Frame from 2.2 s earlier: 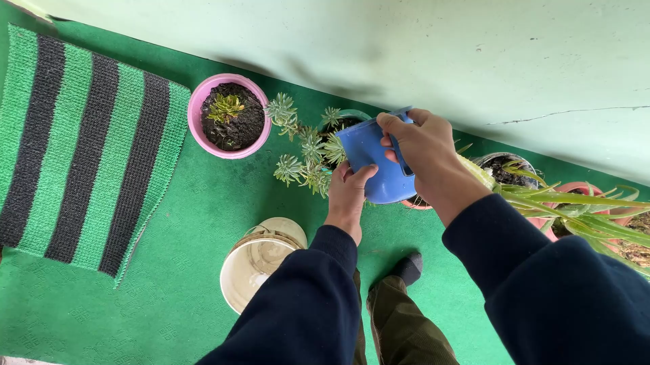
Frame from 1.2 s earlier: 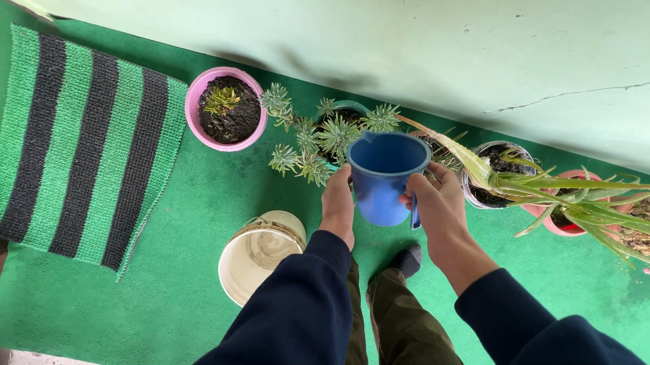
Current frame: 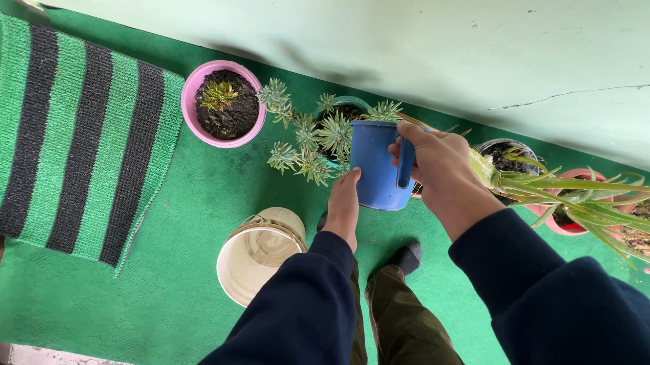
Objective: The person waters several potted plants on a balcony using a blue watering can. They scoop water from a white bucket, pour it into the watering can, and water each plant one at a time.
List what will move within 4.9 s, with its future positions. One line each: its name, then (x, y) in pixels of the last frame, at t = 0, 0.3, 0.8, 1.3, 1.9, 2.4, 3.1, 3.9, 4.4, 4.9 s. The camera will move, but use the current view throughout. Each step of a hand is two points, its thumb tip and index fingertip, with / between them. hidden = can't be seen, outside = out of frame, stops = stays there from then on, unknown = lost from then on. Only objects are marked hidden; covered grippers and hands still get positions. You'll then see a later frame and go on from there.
blue plastic jug: (382, 165) (383, 161) (385, 160) (381, 163) (374, 176) (378, 190) (380, 182) (382, 174) (381, 167) (375, 164)
left hand: (360, 166)/(352, 172) (363, 164)/(357, 170) (363, 163)/(358, 172) (359, 164)/(351, 173) (358, 199)/(352, 194) (364, 212)/(353, 199) (373, 209)/(354, 196) (376, 202)/(356, 191) (373, 196)/(358, 185) (366, 193)/(353, 183)
right hand: (401, 126)/(404, 138) (402, 119)/(402, 137) (400, 116)/(400, 136) (395, 119)/(396, 137) (382, 157)/(405, 149) (377, 175)/(403, 150) (373, 171)/(399, 140) (367, 157)/(394, 128) (361, 146)/(388, 118) (355, 142)/(382, 114)

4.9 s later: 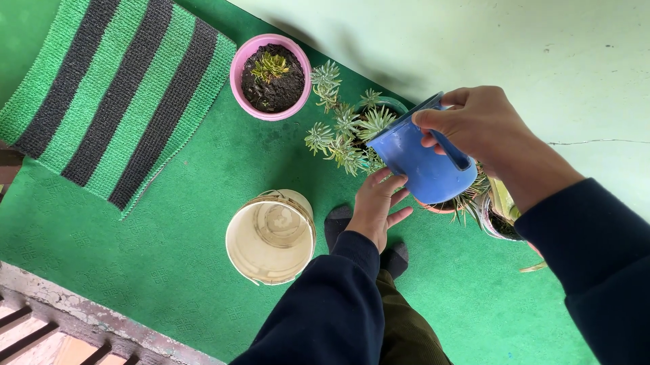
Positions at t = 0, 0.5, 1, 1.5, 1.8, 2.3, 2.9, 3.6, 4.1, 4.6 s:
blue plastic jug: (422, 152) (421, 162) (438, 191) (472, 220) (495, 240) (522, 242) (508, 234) (430, 217) (372, 189) (367, 178)
left hand: (407, 178)/(390, 170) (406, 186)/(390, 177) (401, 199)/(391, 193) (386, 228)/(382, 216) (409, 268)/(415, 245) (413, 269)/(427, 261) (425, 258)/(428, 244) (377, 231)/(367, 229) (338, 196)/(334, 199) (335, 176)/(334, 186)
right hand: (415, 123)/(442, 105) (429, 143)/(451, 127) (471, 204)/(485, 183) (519, 249)/(520, 217) (540, 269)/(541, 234) (571, 275)/(567, 235) (551, 260)/(546, 218) (462, 223)/(473, 202) (405, 178)/(414, 178) (391, 159)/(397, 165)

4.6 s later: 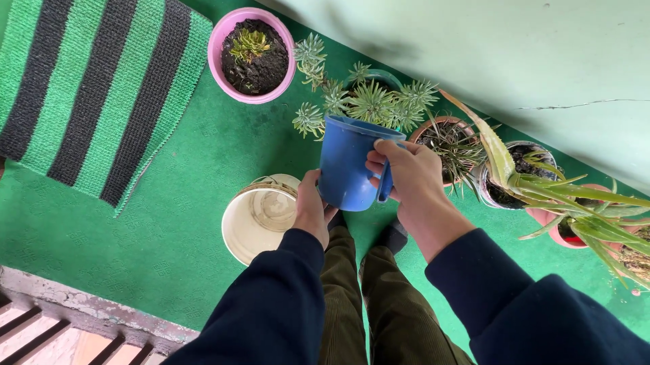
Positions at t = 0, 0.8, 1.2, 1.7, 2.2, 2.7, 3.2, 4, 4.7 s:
blue plastic jug: (355, 163) (350, 160) (351, 159) (358, 159) (386, 169) (411, 165) (423, 169) (411, 181) (410, 177)
left hand: (322, 164)/(323, 173) (319, 156)/(324, 171) (321, 150)/(327, 170) (326, 155)/(332, 171) (352, 173)/(352, 177) (377, 185)/(380, 175) (392, 193)/(390, 183) (388, 203)/(383, 185) (378, 184)/(370, 164)
right hand: (378, 143)/(385, 148) (366, 125)/(380, 136) (363, 122)/(383, 136) (371, 119)/(394, 131) (405, 133)/(420, 136) (428, 125)/(438, 125) (447, 127)/(458, 122) (441, 168)/(451, 153) (430, 167)/(435, 156)

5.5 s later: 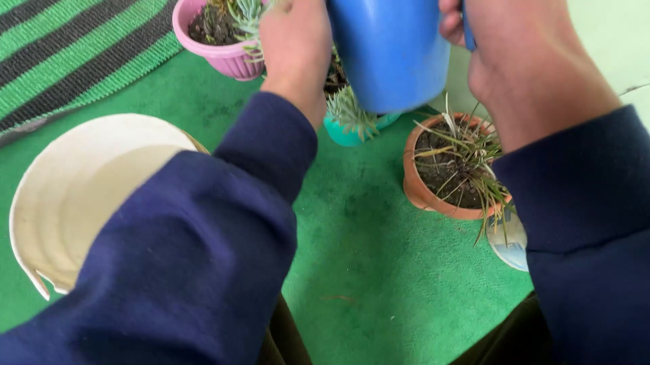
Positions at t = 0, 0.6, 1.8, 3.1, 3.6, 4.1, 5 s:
blue plastic jug: (390, 43) (401, 31) outside hidden hidden hidden outside
left hand: outside/(288, 15) (333, 4)/(339, 10) outside/(376, 3) outside outside outside outside

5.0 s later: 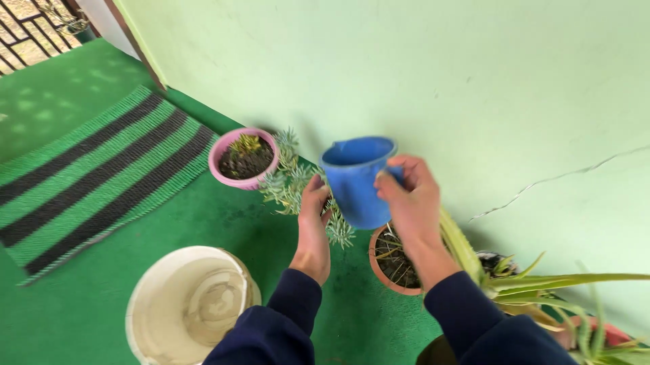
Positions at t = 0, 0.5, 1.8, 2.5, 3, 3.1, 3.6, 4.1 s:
blue plastic jug: (362, 180) (369, 127) hidden hidden outside outside outside outside
left hand: (329, 189)/(320, 175) (286, 101)/(263, 118) unknown
right hand: (383, 174)/(390, 164) (395, 119)/(410, 144) unknown

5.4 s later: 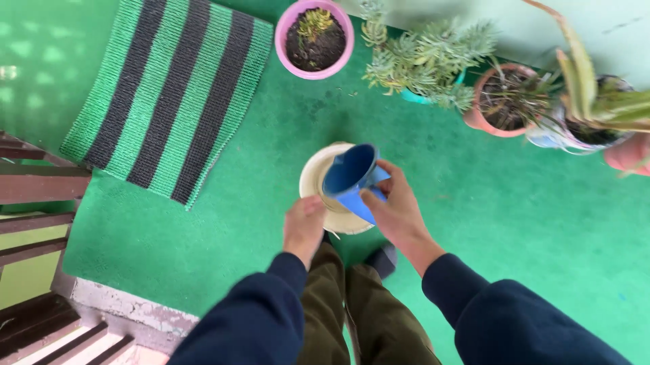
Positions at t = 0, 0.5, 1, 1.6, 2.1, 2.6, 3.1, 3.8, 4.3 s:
blue plastic jug: (356, 182) (349, 182) (346, 191) (388, 190) (516, 222) outside outside outside outside
left hand: (325, 205)/(321, 198) (312, 214)/(315, 201) (324, 202)/(314, 200) (360, 213)/(344, 194) (480, 236)/(458, 207) (625, 187)/(587, 150) outside outside unknown
right hand: (363, 193)/(377, 165) (328, 188)/(335, 166) (355, 186)/(374, 181) (403, 228)/(423, 210) (522, 267)/(524, 250) outside outside unknown

